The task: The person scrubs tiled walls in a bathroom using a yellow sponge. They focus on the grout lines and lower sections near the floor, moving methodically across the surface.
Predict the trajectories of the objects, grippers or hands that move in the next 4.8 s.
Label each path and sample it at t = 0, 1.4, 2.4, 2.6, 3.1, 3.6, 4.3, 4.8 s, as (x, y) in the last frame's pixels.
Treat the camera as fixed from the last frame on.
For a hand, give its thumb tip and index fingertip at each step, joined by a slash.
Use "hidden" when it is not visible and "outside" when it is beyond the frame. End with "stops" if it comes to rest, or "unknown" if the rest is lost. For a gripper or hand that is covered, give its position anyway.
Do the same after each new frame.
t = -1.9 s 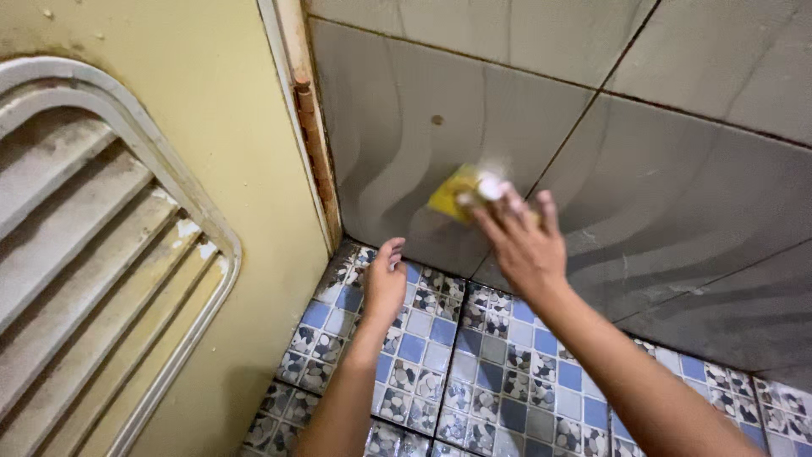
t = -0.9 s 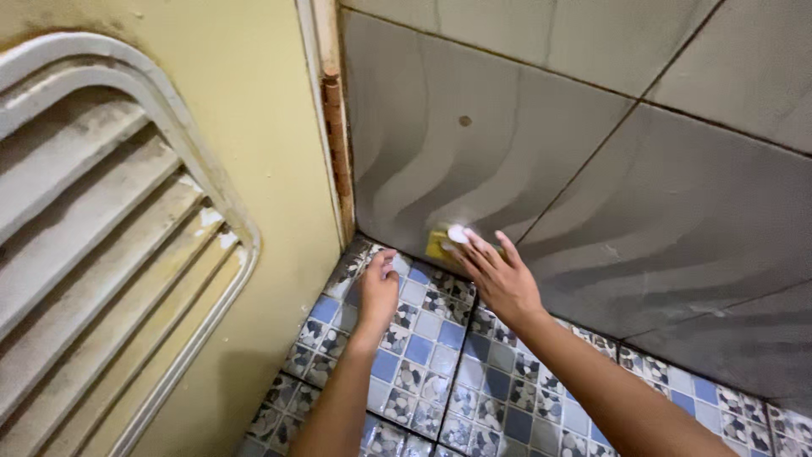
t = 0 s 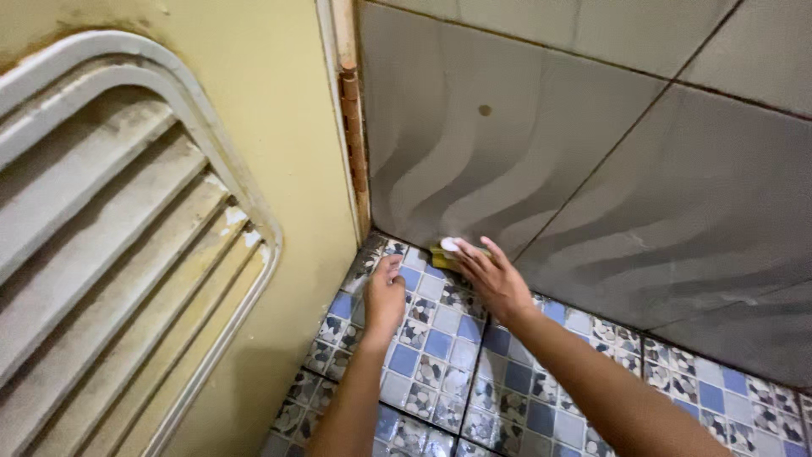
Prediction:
yellow and green sponge: (445, 255) (490, 253) (502, 182) (475, 160) (466, 238) (594, 167) (744, 254) outside
left hand: (398, 277)/(399, 259) (426, 277)/(426, 259) (427, 265)/(430, 246) (430, 262)/(430, 238) (432, 270)/(434, 247) (470, 263)/(473, 236) (601, 260)/(614, 232) outside
right hand: (477, 285)/(452, 254) (523, 287)/(496, 254) (526, 217)/(512, 184) (502, 214)/(491, 187) (495, 272)/(476, 241) (596, 212)/(607, 177) (731, 305)/(755, 250) outside

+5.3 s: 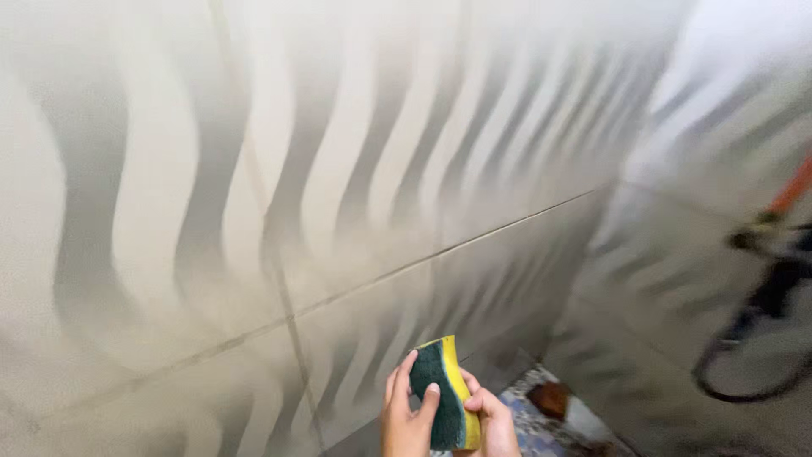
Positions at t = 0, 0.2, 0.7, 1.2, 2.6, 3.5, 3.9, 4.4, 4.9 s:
yellow and green sponge: (444, 392) (501, 378) (624, 363) (685, 326) (736, 188) (723, 165) (744, 127) (714, 148) (713, 106)
left hand: (433, 386)/(414, 353) (493, 372)/(474, 336) (612, 356)/(595, 315) (674, 321)/(661, 280) (714, 196)/(735, 172) (634, 202)/(654, 164) (630, 207)/(647, 167) (630, 210)/(647, 168) (630, 215)/(649, 174)
right hand: (470, 397)/(447, 365) (528, 390)/(506, 355) (656, 378)/(632, 342) (716, 338)/(696, 305) (728, 198)/(759, 179) (712, 190)/(726, 158) (769, 151)/(763, 124) (705, 167)/(706, 139) (699, 128)/(716, 93)

